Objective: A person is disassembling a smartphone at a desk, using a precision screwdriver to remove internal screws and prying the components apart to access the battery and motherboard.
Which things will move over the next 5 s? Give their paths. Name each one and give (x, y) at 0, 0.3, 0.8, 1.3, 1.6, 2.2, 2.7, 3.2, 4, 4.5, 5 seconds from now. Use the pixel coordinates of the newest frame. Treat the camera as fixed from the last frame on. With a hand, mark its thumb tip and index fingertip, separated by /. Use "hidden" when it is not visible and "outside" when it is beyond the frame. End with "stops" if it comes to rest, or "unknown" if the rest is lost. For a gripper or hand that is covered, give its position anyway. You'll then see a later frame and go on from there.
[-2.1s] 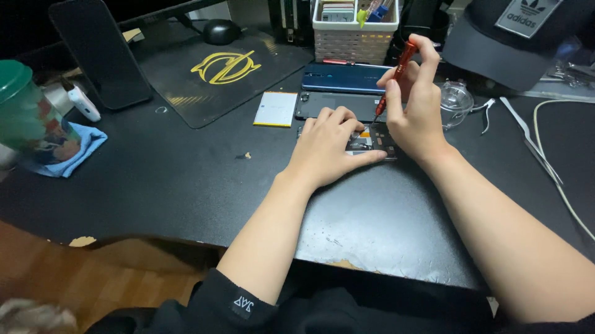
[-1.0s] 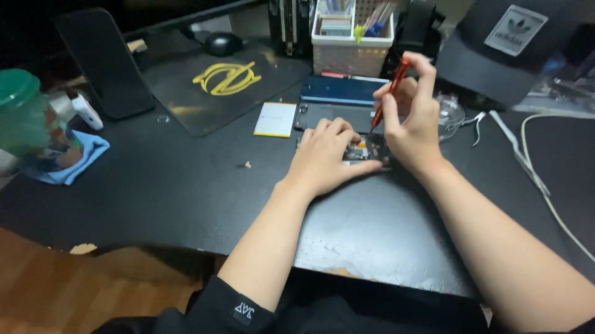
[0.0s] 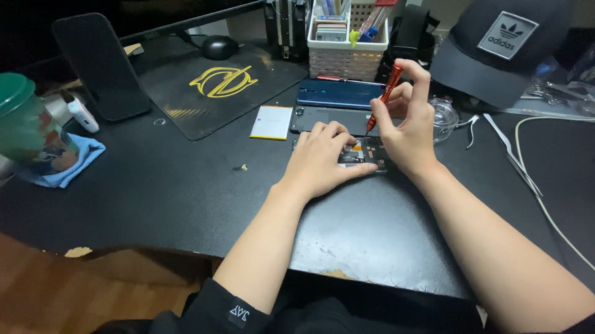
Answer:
right hand: (371, 102)/(396, 64) (378, 101)/(395, 65) (363, 105)/(386, 68) (375, 104)/(392, 66) (364, 107)/(388, 66) (371, 105)/(390, 67) (368, 104)/(387, 63) (360, 112)/(385, 67) (368, 112)/(384, 63) (360, 105)/(384, 69) (370, 101)/(387, 64)

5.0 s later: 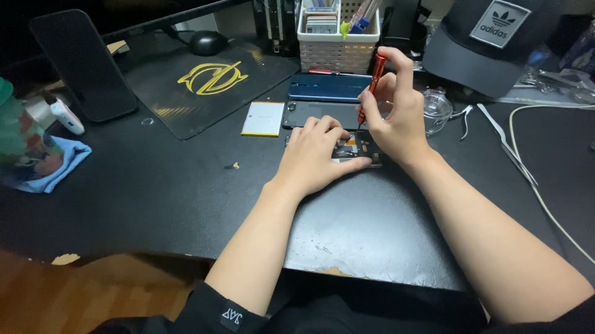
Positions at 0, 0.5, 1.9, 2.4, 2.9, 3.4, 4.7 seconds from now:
right hand: (362, 92)/(379, 52) (351, 99)/(373, 55) (372, 94)/(385, 55) (363, 98)/(380, 55) (362, 98)/(381, 58) (372, 94)/(387, 54) (371, 94)/(387, 54)

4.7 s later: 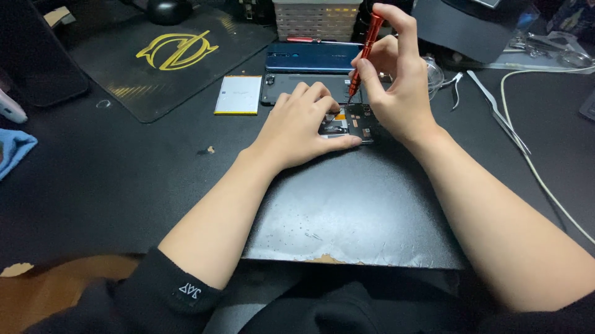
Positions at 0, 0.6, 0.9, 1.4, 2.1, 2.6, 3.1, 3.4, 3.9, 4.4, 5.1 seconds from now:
left hand: (359, 143)/(335, 115) (359, 142)/(337, 116) (359, 143)/(349, 124) stops

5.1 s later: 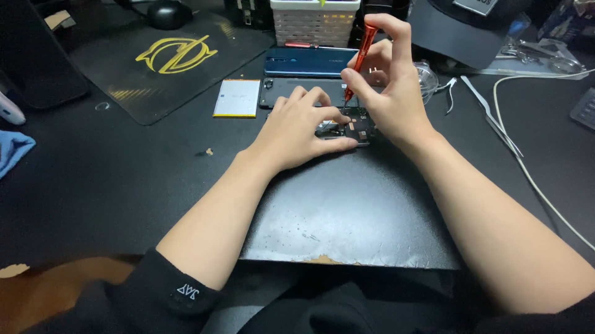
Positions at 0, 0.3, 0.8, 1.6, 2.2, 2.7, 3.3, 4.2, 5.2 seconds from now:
red precision screwdriver: (359, 63) (359, 63) (358, 65) (355, 64) (353, 65) (354, 64) (361, 61) (388, 54) (383, 58)
right hand: (346, 71)/(367, 22) (350, 69)/(367, 21) (345, 72)/(365, 24) (346, 74)/(365, 19) (341, 75)/(359, 23) (342, 73)/(361, 21) (355, 65)/(372, 17) (379, 58)/(404, 18) (369, 66)/(394, 21)

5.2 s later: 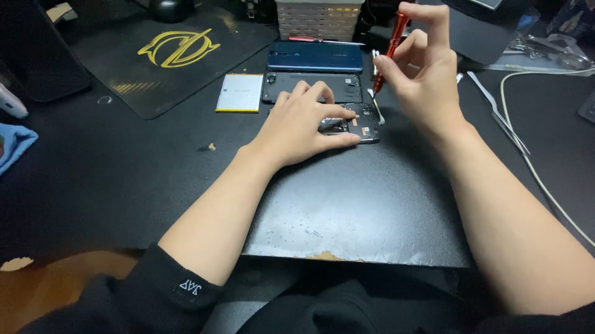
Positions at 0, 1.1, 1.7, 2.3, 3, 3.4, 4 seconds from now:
right hand: (376, 60)/(402, 13) (374, 68)/(401, 20) (387, 65)/(398, 20) (371, 62)/(392, 16) (372, 58)/(403, 15) (382, 56)/(400, 14) (374, 57)/(401, 17)

